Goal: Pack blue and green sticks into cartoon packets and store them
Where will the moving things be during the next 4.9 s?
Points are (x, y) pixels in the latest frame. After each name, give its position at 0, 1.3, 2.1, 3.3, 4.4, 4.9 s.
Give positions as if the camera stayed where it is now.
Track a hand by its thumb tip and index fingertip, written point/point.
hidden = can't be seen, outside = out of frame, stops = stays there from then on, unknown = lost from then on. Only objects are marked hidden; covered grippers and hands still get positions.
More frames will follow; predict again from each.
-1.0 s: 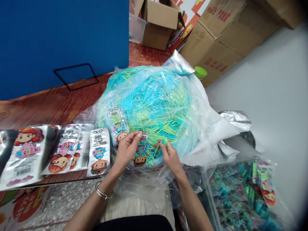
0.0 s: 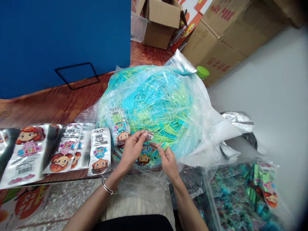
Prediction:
cartoon foil packet: (146, 150) (140, 152) (144, 149) (145, 152) (145, 150) (139, 158)
bunch of blue and green sticks: (164, 148) (167, 155) (171, 154) (160, 134) (159, 135) (162, 136)
left hand: (147, 134)/(149, 134) (148, 140)/(143, 146) (151, 148)/(150, 147) (152, 154)/(149, 154) (152, 149)/(148, 150) (152, 140)/(152, 148)
right hand: (160, 147)/(155, 144) (162, 154)/(158, 150) (166, 153)/(162, 148) (158, 128)/(156, 129) (157, 130)/(153, 133) (160, 139)/(158, 127)

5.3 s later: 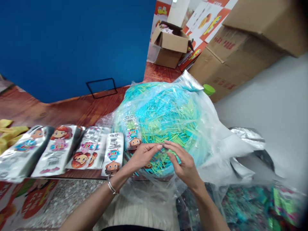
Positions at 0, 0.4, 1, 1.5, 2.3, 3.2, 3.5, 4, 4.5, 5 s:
cartoon foil packet: (151, 159) (149, 157) (128, 134) (134, 129) stops
cartoon foil packet: (114, 153) (114, 153) (114, 153) (115, 154) (111, 151) (96, 137) (119, 144) (153, 156) (166, 169) (150, 155)
bunch of green sticks: hidden hidden hidden hidden hidden hidden (174, 143) (173, 144) (171, 148) (169, 151)
left hand: (162, 147)/(165, 152) (157, 147)/(163, 147) (116, 152)/(107, 149) (119, 143)/(108, 142) (104, 138)/(103, 137) (75, 131)/(77, 129) (102, 134)/(101, 132) (154, 146)/(156, 151) (167, 162)/(169, 166) (148, 139)/(148, 142)
right hand: (170, 154)/(164, 146) (164, 151)/(161, 143) (133, 126)/(135, 119) (165, 143)/(163, 139) (168, 149)/(168, 148) (172, 145)/(170, 145) (172, 144)/(170, 146) (171, 146)/(165, 144) unknown

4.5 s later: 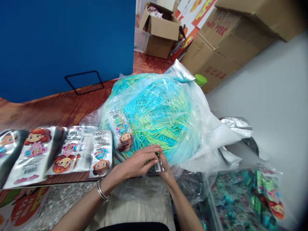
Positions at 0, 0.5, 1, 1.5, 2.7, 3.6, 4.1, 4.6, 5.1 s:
cartoon foil packet: (155, 166) (137, 153) (139, 153) (142, 155) (142, 161) (146, 167) (141, 173) (145, 165) (147, 166)
bunch of green sticks: (162, 143) (160, 147) (164, 144) (164, 143) (160, 148) (164, 150) (173, 144) (172, 144) (164, 140)
left hand: (157, 159)/(160, 163) (136, 137)/(136, 139) (137, 137)/(137, 139) (142, 139)/(142, 141) (150, 144)/(151, 148) (154, 149)/(157, 155) (153, 151)/(149, 161) (158, 157)/(150, 161) (161, 158)/(154, 159)

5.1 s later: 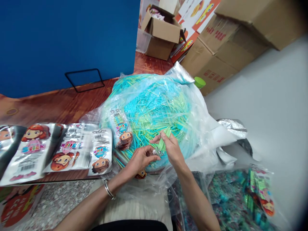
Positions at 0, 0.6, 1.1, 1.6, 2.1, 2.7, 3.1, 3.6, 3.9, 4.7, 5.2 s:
cartoon foil packet: (146, 165) (147, 166) (147, 165) (147, 161) (143, 159) (118, 130) (121, 128) stops
cartoon foil packet: (101, 151) (101, 151) (101, 151) (101, 151) (101, 151) (101, 151) (102, 151) (99, 151) (95, 148) (111, 147) (142, 160)
bunch of green sticks: (164, 139) (164, 142) (168, 145) hidden hidden hidden hidden hidden hidden hidden hidden
left hand: (161, 157)/(154, 158) (162, 157)/(156, 157) (158, 149)/(158, 157) (155, 146)/(157, 155) (147, 144)/(155, 148) (102, 143)/(91, 139) (103, 140)/(91, 135) (89, 137)/(90, 136) (81, 136)/(82, 132) (96, 135)/(96, 134) (139, 142)/(141, 146)
right hand: (161, 131)/(159, 134) (164, 132)/(161, 136) (162, 146)/(157, 140) (165, 154)/(158, 145) (157, 152)/(155, 141) (121, 128)/(123, 119) (140, 136)/(137, 131) (161, 144)/(160, 139) (161, 145)/(161, 145) (165, 135)/(163, 134) (164, 130)/(161, 132)

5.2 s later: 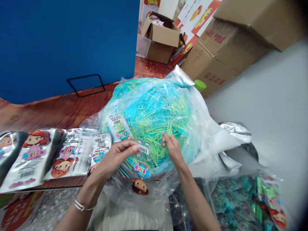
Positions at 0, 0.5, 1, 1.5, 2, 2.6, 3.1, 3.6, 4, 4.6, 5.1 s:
cartoon foil packet: (141, 167) (154, 174) (146, 172) (145, 180) (142, 176) (144, 174) (145, 174) (148, 163) (147, 164) (142, 165) (143, 167)
bunch of blue and green sticks: (167, 135) (163, 140) (156, 145) (158, 148) (166, 143) (163, 145) (166, 142) (163, 155) (162, 158) (166, 159) (170, 159)
left hand: (139, 148)/(141, 152) (162, 157)/(162, 162) (154, 155)/(153, 162) (157, 164)/(156, 169) (152, 157)/(152, 162) (150, 156)/(151, 161) (150, 156)/(150, 161) (147, 150)/(147, 152) (149, 150)/(151, 155) (148, 150)/(145, 152) (152, 155)/(150, 155)
right hand: (165, 135)/(162, 137) (162, 136)/(160, 136) (154, 150)/(151, 151) (158, 144)/(152, 147) (164, 143)/(163, 142) (162, 143)/(159, 143) (164, 144)/(163, 146) (159, 157)/(154, 155) (159, 160)/(153, 156) (163, 160)/(158, 158) (167, 160)/(162, 156)

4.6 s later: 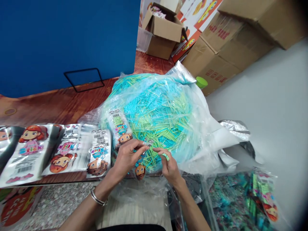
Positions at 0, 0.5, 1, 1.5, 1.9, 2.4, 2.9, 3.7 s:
cartoon foil packet: (142, 162) (143, 163) (142, 163) (144, 166) (146, 170) (147, 163) (147, 164) (144, 156)
bunch of blue and green sticks: (166, 156) (169, 155) (168, 155) (178, 146) (160, 144) (166, 147) (164, 150) hidden
left hand: (147, 147)/(145, 148) (151, 151)/(150, 151) (151, 151)/(149, 152) (154, 155)/(152, 155) (157, 159)/(154, 161) (153, 151)/(158, 149) (155, 152)/(159, 151) (146, 143)/(150, 140)
right hand: (162, 157)/(157, 154) (167, 157)/(162, 152) (165, 156)/(160, 152) (179, 143)/(173, 140) (159, 139)/(154, 140) (160, 147)/(156, 144) (166, 147)/(163, 145) (168, 145)/(166, 134)

